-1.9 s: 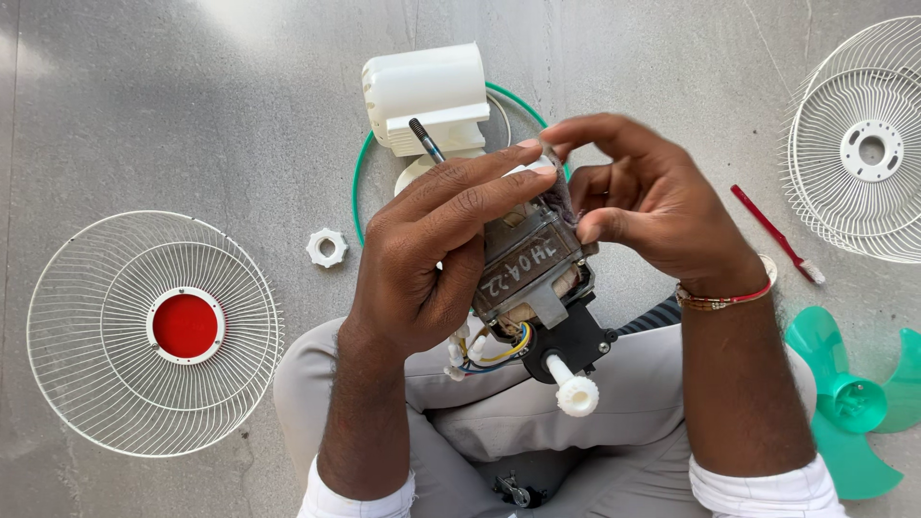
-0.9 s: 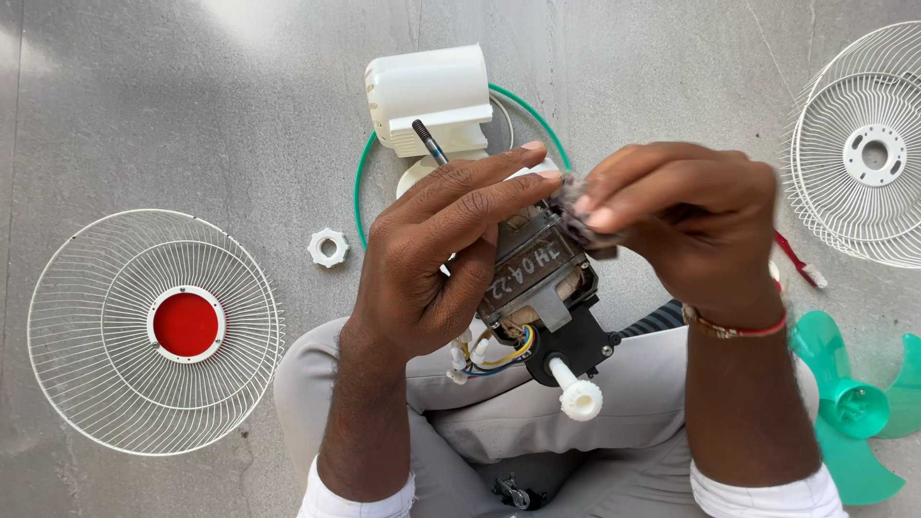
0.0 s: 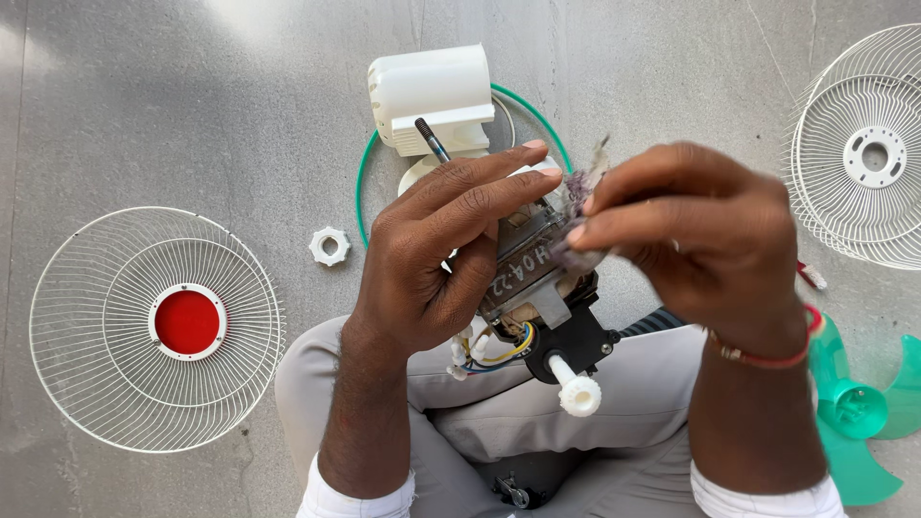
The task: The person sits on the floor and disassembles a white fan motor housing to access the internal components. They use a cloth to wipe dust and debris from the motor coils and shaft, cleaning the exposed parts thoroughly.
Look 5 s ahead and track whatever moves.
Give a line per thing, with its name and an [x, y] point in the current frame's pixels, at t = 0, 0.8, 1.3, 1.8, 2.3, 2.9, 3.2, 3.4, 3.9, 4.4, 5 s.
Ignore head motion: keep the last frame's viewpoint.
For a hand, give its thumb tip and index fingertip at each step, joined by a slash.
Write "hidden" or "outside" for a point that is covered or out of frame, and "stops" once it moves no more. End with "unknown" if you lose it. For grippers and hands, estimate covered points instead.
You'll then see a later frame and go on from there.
frayed grey cloth: [580, 216] [561, 223] [541, 224] [583, 225] [595, 229] [595, 233] [584, 225] [578, 225] [593, 232] [570, 203] [582, 222]
left hand: [484, 229]/[539, 184] [480, 257]/[540, 177] [472, 259]/[541, 173] [481, 249]/[536, 181] [482, 246]/[535, 181] [489, 243]/[535, 182] [490, 244]/[540, 175] [491, 244]/[541, 175] [479, 251]/[537, 179] [472, 261]/[539, 183] [471, 264]/[540, 180]
right hand: [587, 247]/[576, 239] [537, 316]/[516, 286] [568, 272]/[546, 250] [580, 228]/[571, 215] [591, 232]/[586, 219] [589, 223]/[589, 216] [584, 220]/[582, 212] [584, 219]/[577, 210] [594, 221]/[598, 218] [582, 225]/[581, 217] [590, 225]/[592, 219]

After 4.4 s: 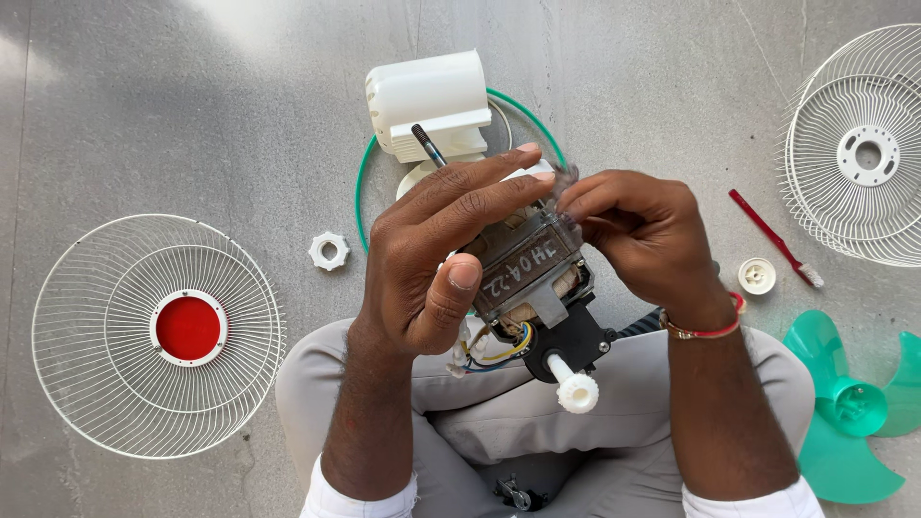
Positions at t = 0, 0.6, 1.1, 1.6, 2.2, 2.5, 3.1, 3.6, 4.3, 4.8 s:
frayed grey cloth: [566, 204] [578, 223] [570, 222] [581, 224] [571, 211] [573, 216] [591, 215] [567, 214] [565, 207] [576, 212]
right hand: [578, 226]/[576, 217] [585, 225]/[587, 219] [577, 225]/[577, 215] [591, 221]/[594, 219] [587, 234]/[587, 211] [586, 242]/[579, 213] [603, 229]/[594, 218] [590, 224]/[581, 216] [580, 222]/[581, 213] [595, 233]/[596, 221]

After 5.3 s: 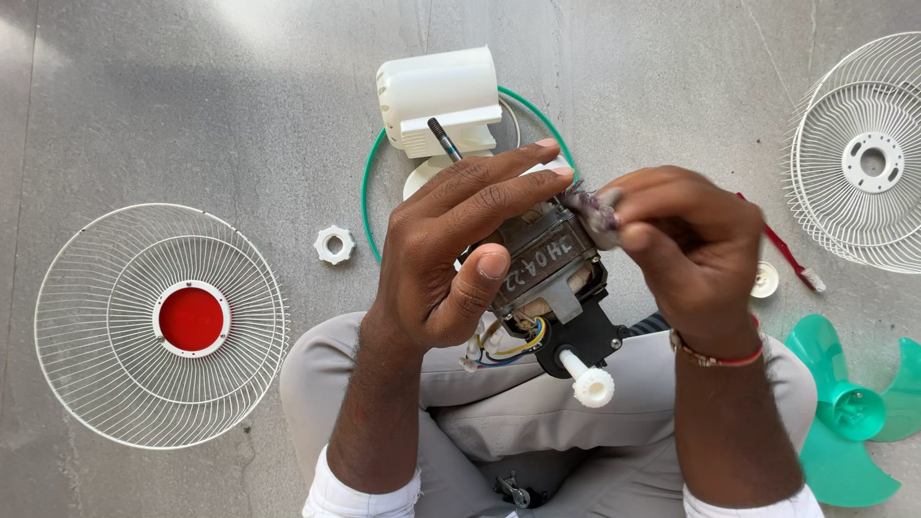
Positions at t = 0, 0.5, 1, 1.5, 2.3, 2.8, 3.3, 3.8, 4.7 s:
frayed grey cloth: [596, 216] [580, 211] [603, 218] [586, 217] [611, 317] [591, 323] [652, 281] [607, 333] [599, 334]
right hand: [611, 232]/[610, 221] [601, 225]/[600, 216] [626, 239]/[621, 222] [603, 224]/[591, 216] [634, 362]/[621, 340] [628, 361]/[621, 329] [686, 330]/[677, 304] [610, 413]/[602, 376] [608, 448]/[585, 404]

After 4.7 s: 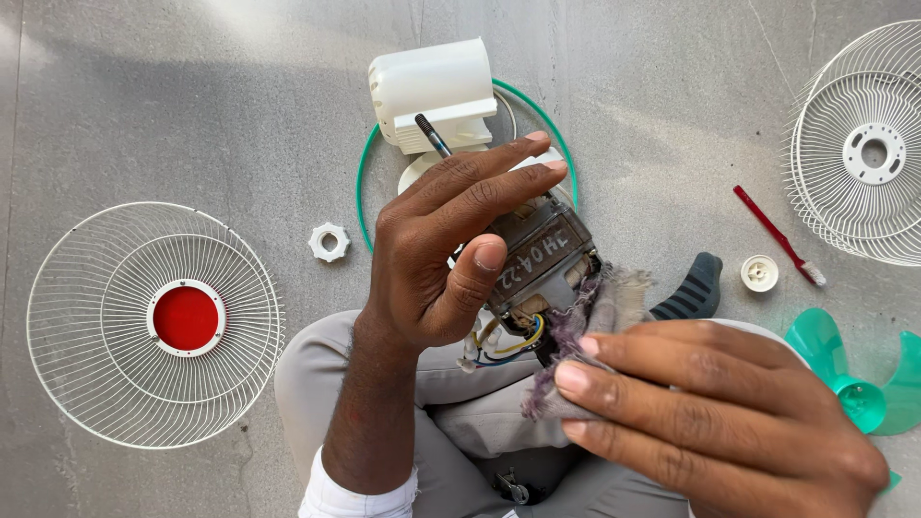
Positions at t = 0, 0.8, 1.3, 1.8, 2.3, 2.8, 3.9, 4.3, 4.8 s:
frayed grey cloth: [593, 328] [654, 352] [670, 375] [583, 272] [601, 239] [532, 230] [600, 260] [649, 307] [613, 357]
fan motor assembly with shaft and white knob: [538, 252] [535, 252] [521, 237] stops
left hand: [497, 242]/[546, 168] [495, 241]/[544, 169] [634, 382]/[636, 323] [455, 240]/[435, 227] [525, 263]/[531, 237] [588, 319]/[565, 293] [612, 379]/[624, 359] [647, 389]/[668, 362] [592, 349]/[558, 329]
right hand: [603, 443]/[580, 399] [653, 389]/[650, 340] [734, 384]/[702, 300] [720, 299]/[726, 223] [747, 248]/[821, 143] [594, 286]/[623, 245] [632, 338]/[630, 309] [680, 361]/[654, 330] [590, 373]/[622, 304]

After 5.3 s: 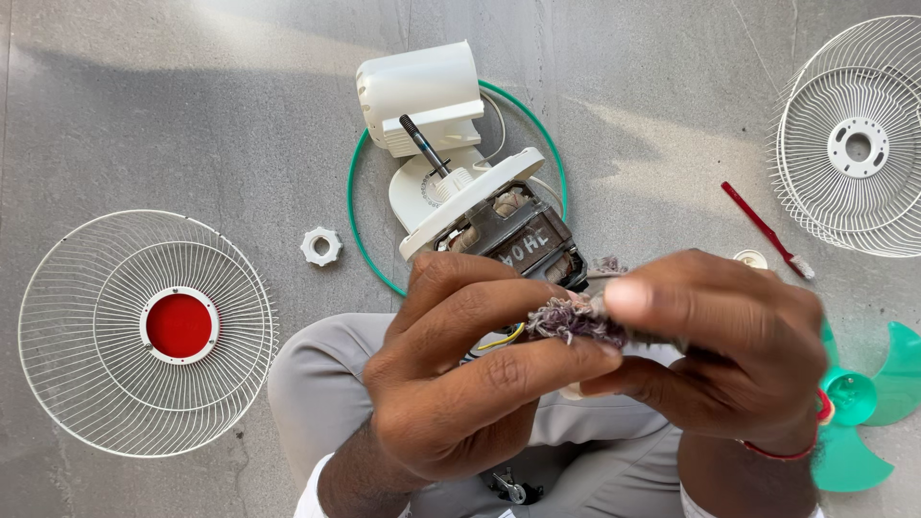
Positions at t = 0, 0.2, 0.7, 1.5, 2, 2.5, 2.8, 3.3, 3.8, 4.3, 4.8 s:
frayed grey cloth: [590, 319] [611, 301] [618, 312] [622, 288] [618, 329] [617, 317] [646, 303] [642, 293] [632, 290] [623, 350] [622, 373]
left hand: [586, 348]/[596, 330] [592, 336]/[619, 297] [600, 352]/[559, 317] [609, 370]/[555, 337] [612, 439]/[569, 391] [622, 404]/[603, 369] [569, 404]/[556, 359] [572, 412]/[566, 368] [546, 404]/[558, 348] [593, 425]/[580, 365] [590, 405]/[581, 364]
right hand: [602, 363]/[639, 276] [615, 311]/[639, 263] [593, 351]/[615, 302] [590, 351]/[610, 309] [608, 410]/[619, 359] [618, 392]/[638, 327] [636, 396]/[663, 346] [642, 396]/[619, 377] [616, 396]/[587, 372] [588, 416]/[584, 370] [650, 388]/[628, 365]

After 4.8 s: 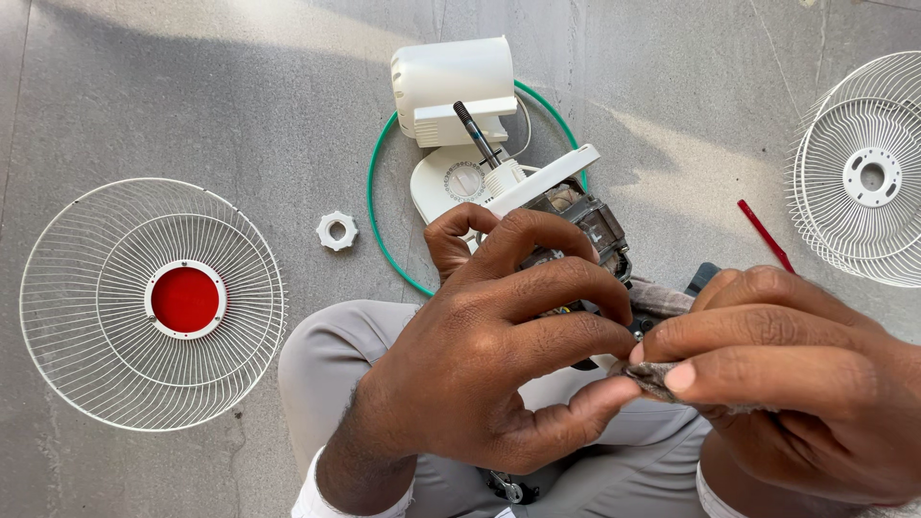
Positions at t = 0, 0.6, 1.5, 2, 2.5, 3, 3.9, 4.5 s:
frayed grey cloth: [659, 371] [671, 310] [674, 304] [671, 309] [664, 305] [685, 414] [710, 271] [695, 284]
left hand: [634, 399]/[628, 358] [610, 395]/[630, 363] [604, 395]/[640, 357] [597, 399]/[637, 356] [603, 396]/[629, 371] [597, 384]/[624, 372] [567, 366]/[624, 345] [617, 310]/[597, 287]
right hand: [681, 388]/[673, 362] [665, 432]/[674, 410] [681, 439]/[641, 404] [670, 438]/[635, 398] [631, 408]/[618, 373] [639, 398]/[635, 381] [681, 276]/[735, 227] [649, 297]/[684, 237]

